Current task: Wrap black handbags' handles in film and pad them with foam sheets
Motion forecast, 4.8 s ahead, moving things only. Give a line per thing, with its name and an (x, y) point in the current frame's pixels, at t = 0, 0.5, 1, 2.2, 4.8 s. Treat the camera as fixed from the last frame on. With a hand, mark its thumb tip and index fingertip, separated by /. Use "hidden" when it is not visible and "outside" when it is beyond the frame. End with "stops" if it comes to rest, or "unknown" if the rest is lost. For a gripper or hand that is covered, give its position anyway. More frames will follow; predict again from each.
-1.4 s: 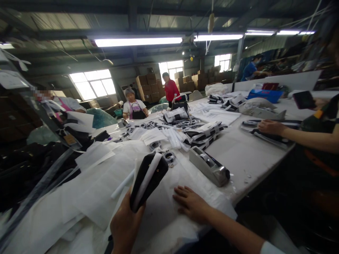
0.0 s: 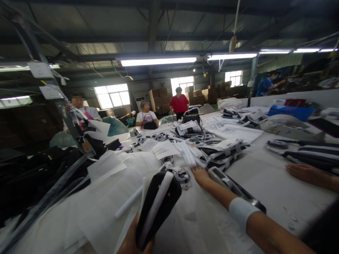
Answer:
black handbag with foam sheets: hidden (161, 213) (161, 213) (172, 221) hidden
clear film strip: (195, 206) (194, 222) (197, 249) outside hidden
right hand: (189, 174)/(190, 169) outside/(180, 234) (186, 237)/(179, 220) outside (185, 207)/(184, 205)

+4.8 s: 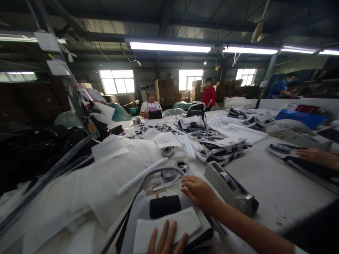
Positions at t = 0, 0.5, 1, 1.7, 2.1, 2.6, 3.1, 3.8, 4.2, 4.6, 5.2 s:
clear film strip: hidden (178, 181) (170, 181) (181, 206) (184, 221) (187, 227) (188, 232) (186, 229) stops
right hand: (183, 192)/(182, 191) (173, 185)/(176, 182) (167, 177)/(169, 178) (184, 205)/(180, 204) (193, 235)/(185, 236) (196, 249)/(187, 248) outside (194, 251)/(191, 250) (193, 249)/(194, 248) outside/(190, 250) outside

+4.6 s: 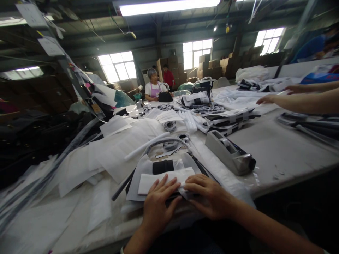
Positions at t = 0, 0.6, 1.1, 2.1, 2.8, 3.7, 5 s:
clear film strip: (182, 178) (182, 177) (182, 177) (181, 175) (186, 209) (183, 185) (180, 173)
left hand: (178, 196)/(181, 184) (175, 196)/(181, 191) (179, 194)/(179, 190) (175, 196)/(183, 188) (174, 196)/(182, 187) (177, 196)/(183, 186) (177, 187)/(180, 189)
right hand: (192, 202)/(184, 191) (192, 196)/(187, 199) (190, 193)/(186, 191) (202, 213)/(189, 207) (195, 225)/(187, 223) (191, 189)/(182, 187) (187, 177)/(185, 179)

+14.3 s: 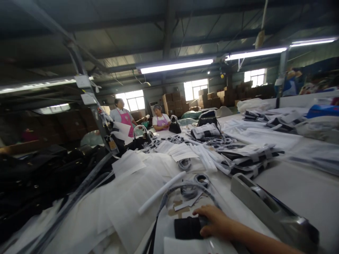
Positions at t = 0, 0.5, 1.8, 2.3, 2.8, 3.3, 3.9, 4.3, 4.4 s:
black handbag with foam sheets: hidden (189, 247) (198, 243) (200, 244) (201, 236) (199, 232) (198, 230) (190, 221) (191, 222)
clear film strip: (208, 230) (210, 235) (219, 243) (220, 234) (213, 224) (208, 216) (207, 213) (199, 204) (199, 205)
clear film strip: hidden hidden hidden hidden hidden outside (272, 252) outside (233, 253)
right hand: (204, 236)/(193, 214) (216, 244)/(201, 232) outside outside outside outside outside outside outside

